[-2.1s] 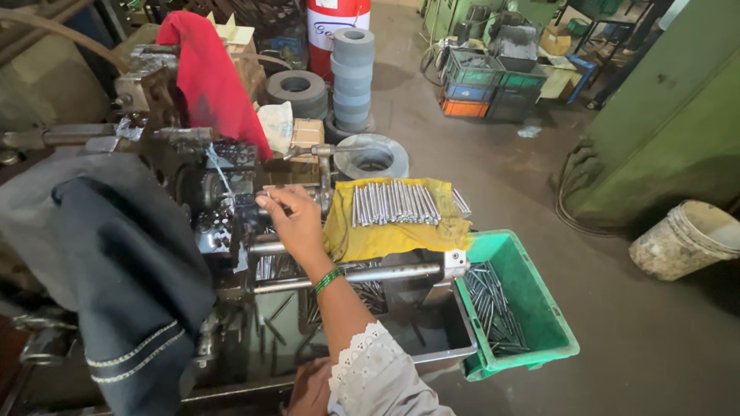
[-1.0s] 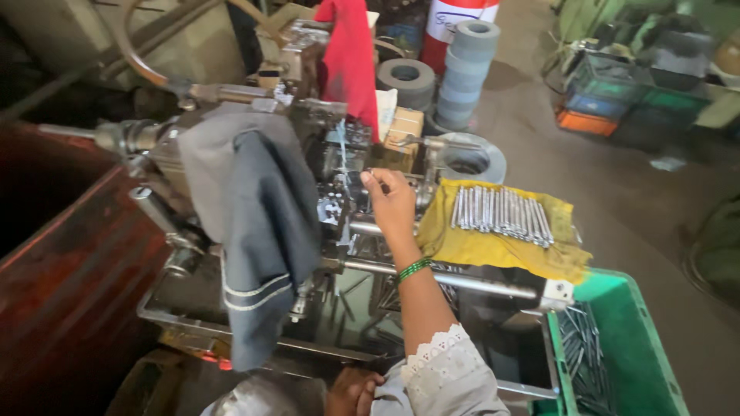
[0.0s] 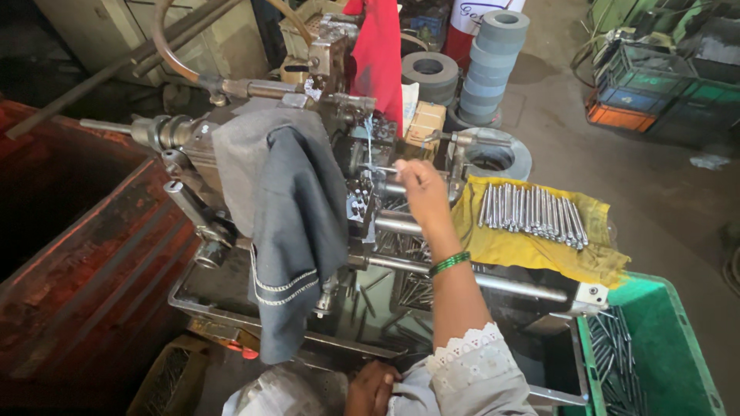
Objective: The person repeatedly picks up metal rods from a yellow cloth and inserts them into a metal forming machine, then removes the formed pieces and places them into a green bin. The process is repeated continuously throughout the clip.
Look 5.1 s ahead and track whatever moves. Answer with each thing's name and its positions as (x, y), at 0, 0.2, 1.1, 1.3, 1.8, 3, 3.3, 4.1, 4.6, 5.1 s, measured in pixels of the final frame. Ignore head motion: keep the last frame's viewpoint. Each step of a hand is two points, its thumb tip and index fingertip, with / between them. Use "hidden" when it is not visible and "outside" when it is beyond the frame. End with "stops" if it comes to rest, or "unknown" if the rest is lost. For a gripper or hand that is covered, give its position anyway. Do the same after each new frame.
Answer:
short steel rod: (385, 169) (421, 180) (380, 169) (377, 169) hidden hidden hidden hidden hidden hidden
left hand: (388, 374)/(394, 378) (389, 373)/(395, 377) (391, 372)/(397, 377) (393, 372)/(398, 376) (389, 372)/(394, 378) (390, 370)/(397, 376) (391, 371)/(398, 377) (353, 354)/(344, 339) (347, 322)/(327, 305) (338, 306)/(336, 299)
right hand: (402, 166)/(401, 180) (429, 166)/(419, 170) (403, 169)/(395, 164) (397, 170)/(389, 166) (391, 168)/(382, 174) (406, 177)/(382, 168) (406, 178)/(380, 170) (403, 179)/(375, 169) (401, 179)/(378, 167) (396, 181)/(382, 178)

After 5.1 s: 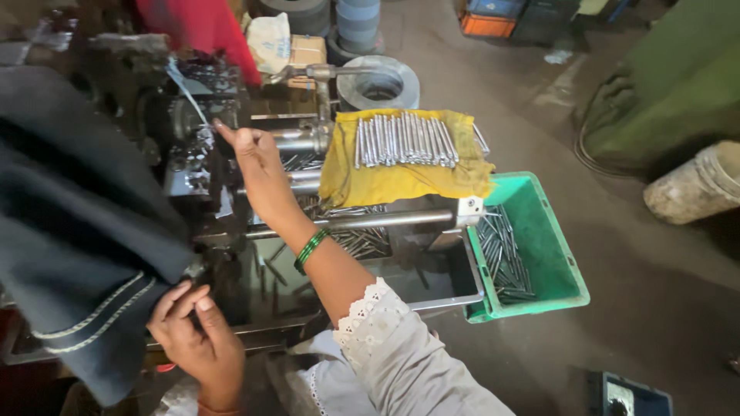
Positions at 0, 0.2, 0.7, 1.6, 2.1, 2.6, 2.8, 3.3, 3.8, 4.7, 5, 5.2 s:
small bunch of steel rods: hidden hidden hidden hidden hidden hidden (494, 211) (478, 123) (419, 162) hidden hidden hidden
left hand: (204, 297)/(201, 289) (206, 302)/(204, 293) (209, 303)/(205, 297) (207, 303)/(204, 305) (210, 299)/(207, 294) (209, 295)/(203, 290) (210, 296)/(206, 290) (208, 294)/(206, 287) (209, 297)/(206, 287) (211, 299)/(211, 289) stops
right hand: (243, 133)/(231, 132) (284, 136)/(269, 115) (521, 205)/(520, 197) (498, 221)/(492, 212) (472, 218)/(476, 211) (491, 213)/(490, 209) (510, 216)/(506, 206) (497, 145)/(500, 136) (421, 171)/(424, 153) (421, 162)/(434, 109) (422, 163)/(428, 106) (416, 165)/(422, 104)

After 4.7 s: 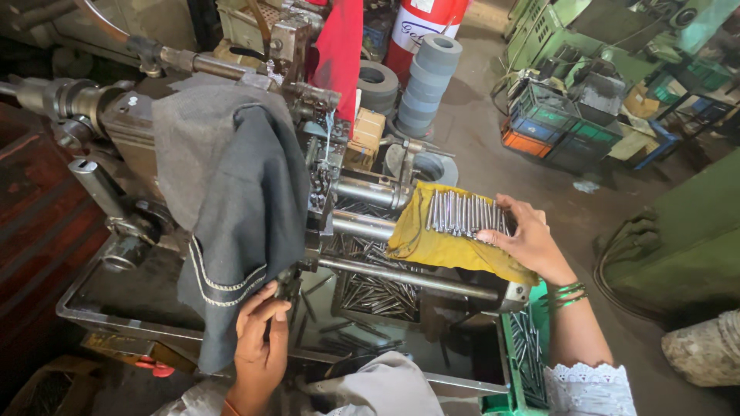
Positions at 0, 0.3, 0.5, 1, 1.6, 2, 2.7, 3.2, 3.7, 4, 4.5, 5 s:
short steel rod: hidden hidden hidden hidden (485, 206) (387, 184) (370, 172) (364, 177) (345, 171) (330, 160) stops
right hand: (481, 239)/(498, 198) (481, 241)/(494, 194) (476, 241)/(489, 192) (462, 242)/(467, 193) (464, 211)/(481, 182) (393, 179)/(389, 169) (364, 175)/(362, 169) (357, 180)/(353, 175) (344, 172)/(341, 171) (330, 161)/(336, 168) (327, 156)/(330, 173) (326, 163)/(325, 178)

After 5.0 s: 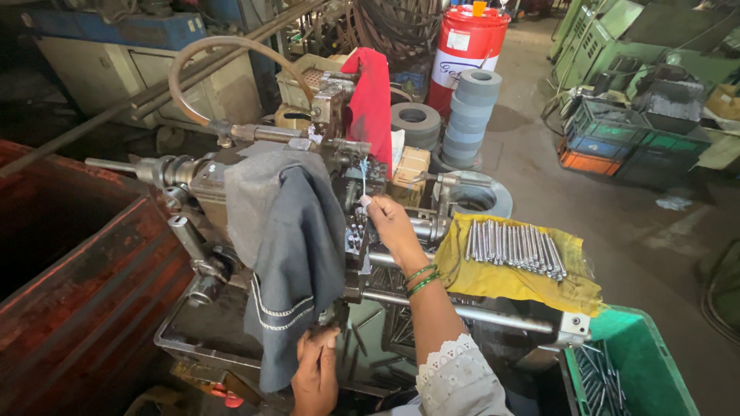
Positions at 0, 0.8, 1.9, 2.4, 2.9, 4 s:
short steel rod: (364, 200) (395, 200) hidden hidden hidden hidden
right hand: (365, 201)/(366, 215) (407, 192)/(400, 194) (381, 207)/(368, 199) (393, 218)/(375, 208) (392, 219)/(374, 207) (387, 223)/(370, 207)

